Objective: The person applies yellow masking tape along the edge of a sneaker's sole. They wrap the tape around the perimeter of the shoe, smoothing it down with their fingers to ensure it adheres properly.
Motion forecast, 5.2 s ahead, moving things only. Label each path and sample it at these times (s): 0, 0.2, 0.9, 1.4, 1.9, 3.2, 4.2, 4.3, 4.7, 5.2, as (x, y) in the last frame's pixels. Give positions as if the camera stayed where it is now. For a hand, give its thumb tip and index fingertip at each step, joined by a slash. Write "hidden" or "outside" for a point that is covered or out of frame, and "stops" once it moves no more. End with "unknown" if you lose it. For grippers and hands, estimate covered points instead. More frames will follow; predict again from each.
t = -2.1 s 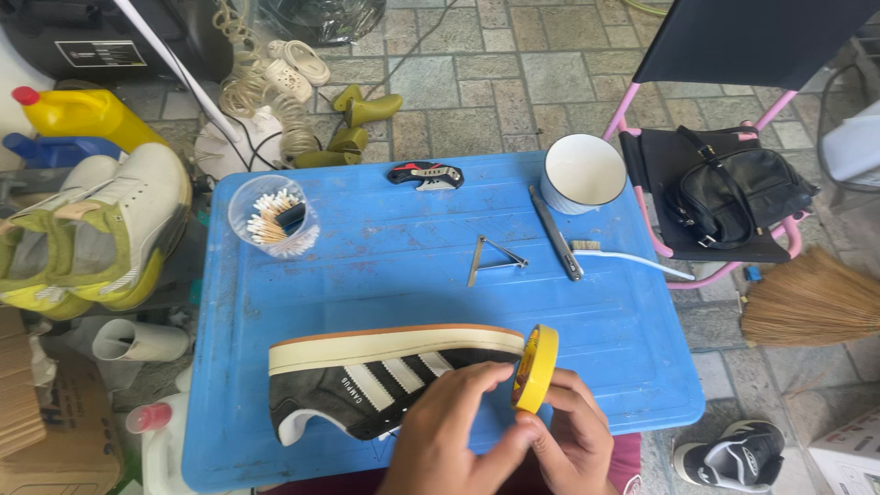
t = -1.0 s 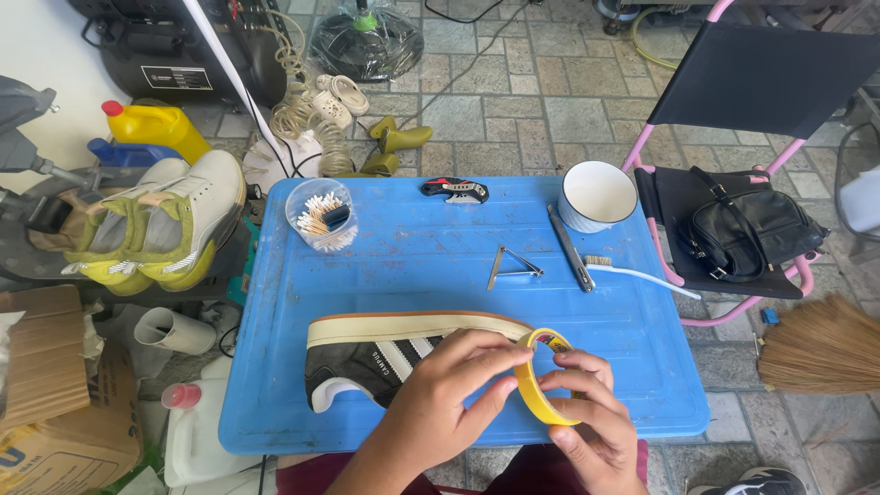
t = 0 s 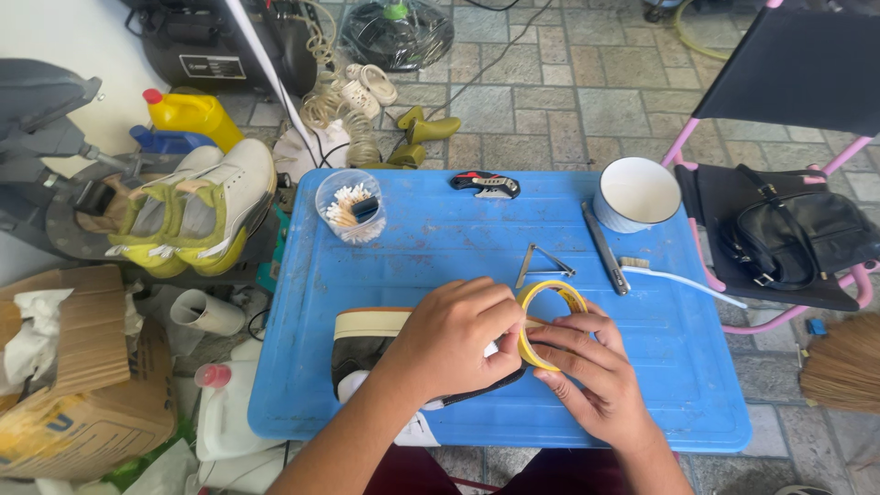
yellow masking tape roll: (553, 326) (548, 318) (545, 320) (543, 323) (562, 326) (557, 298) (581, 337) (591, 348) (599, 350) (608, 345)
left hand: (510, 338)/(501, 336) (480, 335)/(468, 317) (405, 376)/(412, 365) (409, 385)/(423, 377) (462, 367)/(454, 331) (529, 346)/(508, 281) (507, 347)/(504, 340) (506, 350)/(500, 347) (508, 346)/(497, 348) (502, 338)/(493, 335)
right hand: (534, 376)/(532, 352) (530, 367)/(533, 341) (521, 361)/(549, 347) (519, 366)/(548, 351) (559, 372)/(553, 353) (539, 344)/(536, 324) (553, 375)/(567, 350) (548, 385)/(565, 356) (576, 403)/(565, 367) (566, 383)/(546, 339)

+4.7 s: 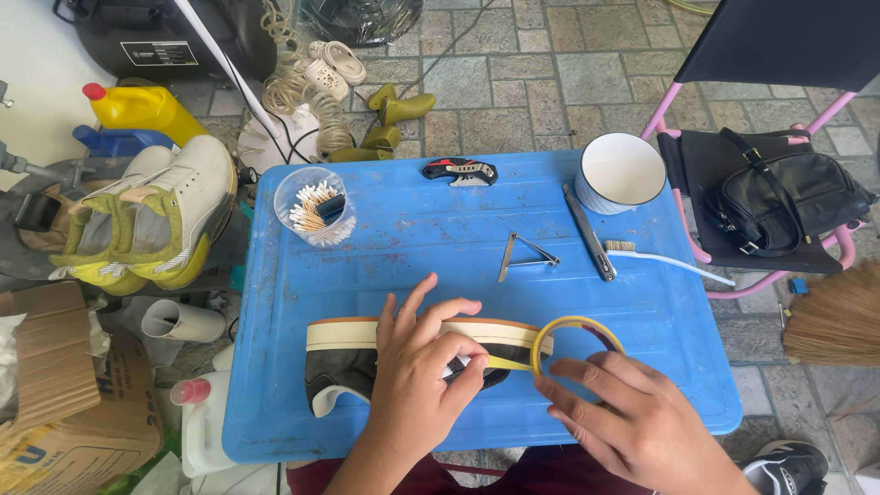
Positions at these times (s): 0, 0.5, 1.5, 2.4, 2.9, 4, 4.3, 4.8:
left hand: (483, 360)/(471, 364) (476, 352)/(466, 350) (514, 380)/(514, 355) (481, 346)/(454, 349) (480, 345)/(451, 366) (480, 345)/(453, 371) (480, 344)/(453, 367) (477, 343)/(446, 366)
right hand: (557, 418)/(542, 382) (546, 395)/(521, 352) (540, 386)/(549, 368) (546, 385)/(519, 346) (548, 387)/(508, 342) stops

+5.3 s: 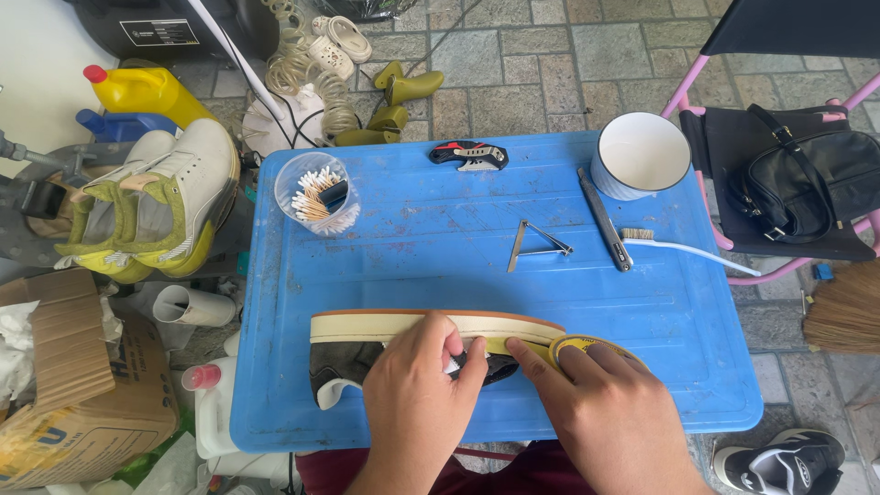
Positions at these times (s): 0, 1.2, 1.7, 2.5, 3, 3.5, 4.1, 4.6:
black sneaker with white stripes: (426, 356) (432, 355) (431, 354) (423, 356) (422, 358) (422, 358) (428, 358) (413, 375)
yellow masking tape roll: (594, 362) (584, 366) (583, 366) (576, 366) (573, 367) (572, 369) hidden hidden
left hand: (481, 342)/(451, 347) (502, 337)/(511, 311) (503, 337)/(511, 311) (491, 349)/(500, 305) (486, 352)/(500, 307) (476, 351)/(499, 306) (394, 324)/(399, 297) (60, 432)/(36, 386)
right hand: (556, 389)/(513, 337) (551, 393)/(530, 348) (551, 390)/(529, 346) (551, 400)/(509, 343) (543, 397)/(509, 346) (563, 398)/(500, 343) (559, 400)/(498, 339) (536, 397)/(520, 351)

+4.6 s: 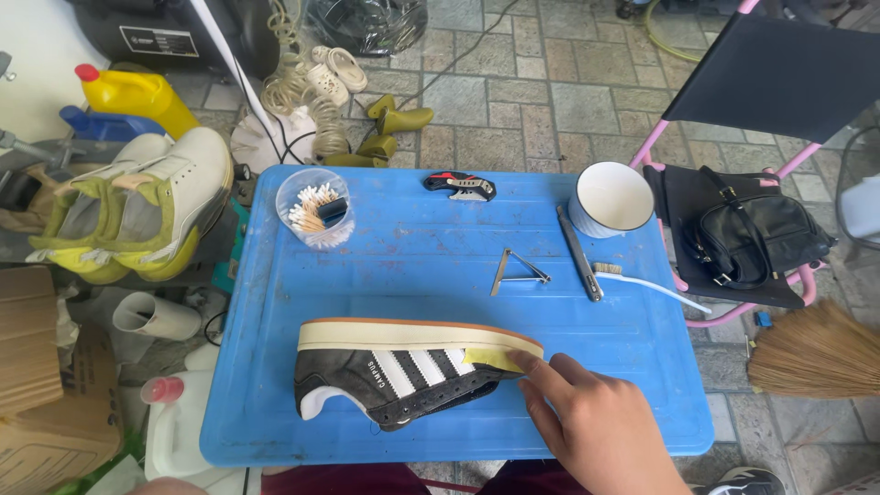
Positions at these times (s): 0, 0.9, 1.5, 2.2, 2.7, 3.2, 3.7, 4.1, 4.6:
black sneaker with white stripes: (411, 368) (433, 363) (432, 360) stops
left hand: (115, 373)/(97, 327) (527, 362)/(529, 323) (524, 347)/(531, 319) (531, 350)/(527, 325) (530, 346)/(521, 322) (530, 345)/(522, 321) (527, 346)/(522, 322) (529, 346)/(527, 318) (536, 357)/(533, 312)
right hand: (527, 396)/(514, 352) (542, 403)/(536, 362) (543, 396)/(535, 359) (541, 395)/(547, 355) (558, 402)/(549, 357) (561, 400)/(548, 353) (561, 397)/(548, 352) (558, 394)/(549, 353) (557, 389)/(545, 351)

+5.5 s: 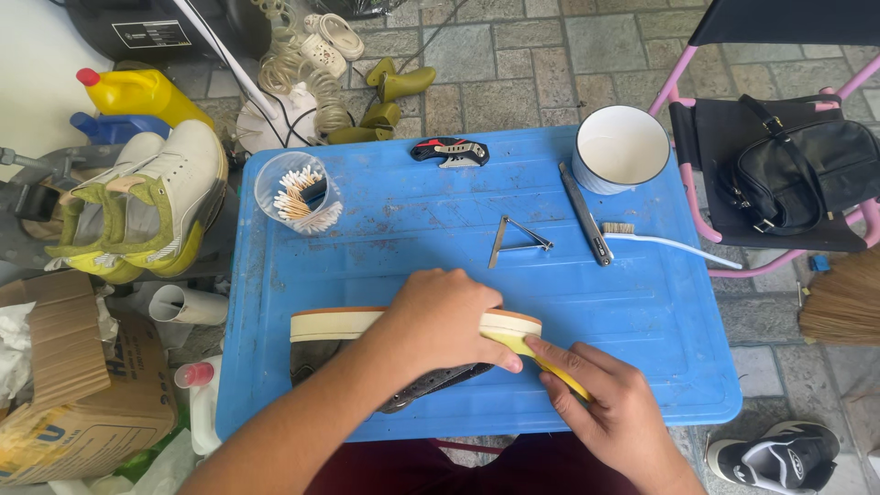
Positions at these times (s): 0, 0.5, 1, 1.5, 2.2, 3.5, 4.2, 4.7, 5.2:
black sneaker with white stripes: (410, 355) (408, 358) (426, 462) outside outside stops
yellow masking tape roll: (565, 375) (571, 372) (621, 437) (612, 483) (609, 467) (609, 460) (596, 467) (592, 479) (587, 477)
left hand: (513, 374)/(482, 324) (508, 359)/(540, 326) (523, 446)/(563, 375) outside/(548, 419) outside/(547, 414) outside/(548, 415) (511, 484)/(540, 417) (527, 485)/(540, 426) (518, 483)/(533, 427)
right hand: (544, 387)/(535, 339) (553, 379)/(572, 354) (605, 465)/(614, 418) outside/(594, 477) outside/(597, 451) (577, 490)/(601, 447) outside/(585, 449) outside/(577, 466) outside/(572, 471)

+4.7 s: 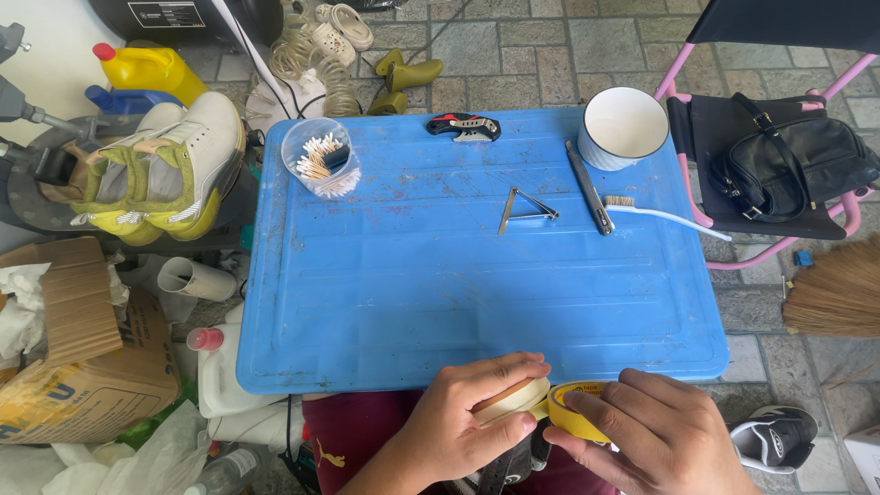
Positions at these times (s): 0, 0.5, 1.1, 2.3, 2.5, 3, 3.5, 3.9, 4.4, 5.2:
black sneaker with white stripes: (500, 445) (498, 442) (489, 446) (487, 448) (486, 448) (487, 444) (484, 444) (475, 440) (468, 441) (461, 437)
yellow masking tape roll: (588, 411) (584, 411) (580, 407) (577, 411) (576, 412) (569, 415) (557, 411) (549, 412) (539, 414) (528, 408)
left hand: (529, 417)/(542, 369) (521, 417)/(536, 372) (511, 427)/(533, 377) (507, 429)/(529, 377) (507, 426)/(529, 377) (504, 421)/(526, 373) (511, 416)/(516, 377) (487, 409)/(500, 383) (473, 411)/(491, 386) (467, 405)/(484, 382)
right hand: (557, 440)/(575, 399) (555, 444)/(571, 405) (584, 457)/(539, 413) (574, 451)/(532, 410) (565, 449)/(533, 410) (552, 442)/(529, 402) (546, 444)/(522, 407) (528, 451)/(511, 405) (542, 446)/(506, 408) (524, 440)/(497, 400)

